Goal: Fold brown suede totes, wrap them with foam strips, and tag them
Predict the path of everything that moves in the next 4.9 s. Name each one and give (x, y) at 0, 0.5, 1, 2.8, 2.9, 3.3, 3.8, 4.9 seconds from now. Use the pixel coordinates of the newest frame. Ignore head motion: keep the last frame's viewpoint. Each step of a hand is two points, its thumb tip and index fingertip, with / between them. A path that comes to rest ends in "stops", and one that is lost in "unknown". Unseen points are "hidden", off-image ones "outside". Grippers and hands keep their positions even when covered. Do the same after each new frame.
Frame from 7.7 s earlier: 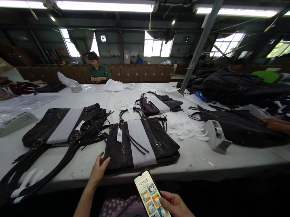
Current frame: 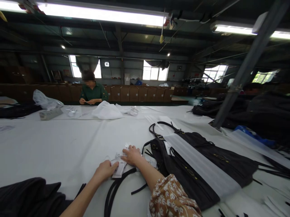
bunch of white tags in clear plastic sleeves: (120, 163) (125, 162) (124, 164) hidden hidden hidden hidden hidden
right hand: (122, 158)/(123, 152) (120, 158)/(128, 156) (123, 158)/(129, 153) unknown

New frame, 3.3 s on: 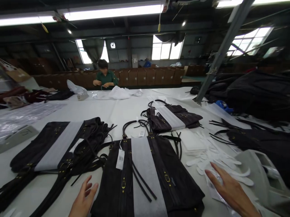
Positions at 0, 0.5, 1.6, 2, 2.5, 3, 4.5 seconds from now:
left hand: (96, 182)/(91, 176) (102, 187)/(102, 185) (102, 189)/(107, 190) (102, 191)/(107, 189) (98, 191)/(99, 183) (132, 215)/(137, 189) (130, 169)/(126, 159)
right hand: (206, 171)/(207, 162) (181, 167)/(179, 170) (156, 212)/(149, 186) (156, 211)/(148, 188) (155, 212)/(149, 188) (156, 213)/(149, 188) (152, 166)/(152, 163)

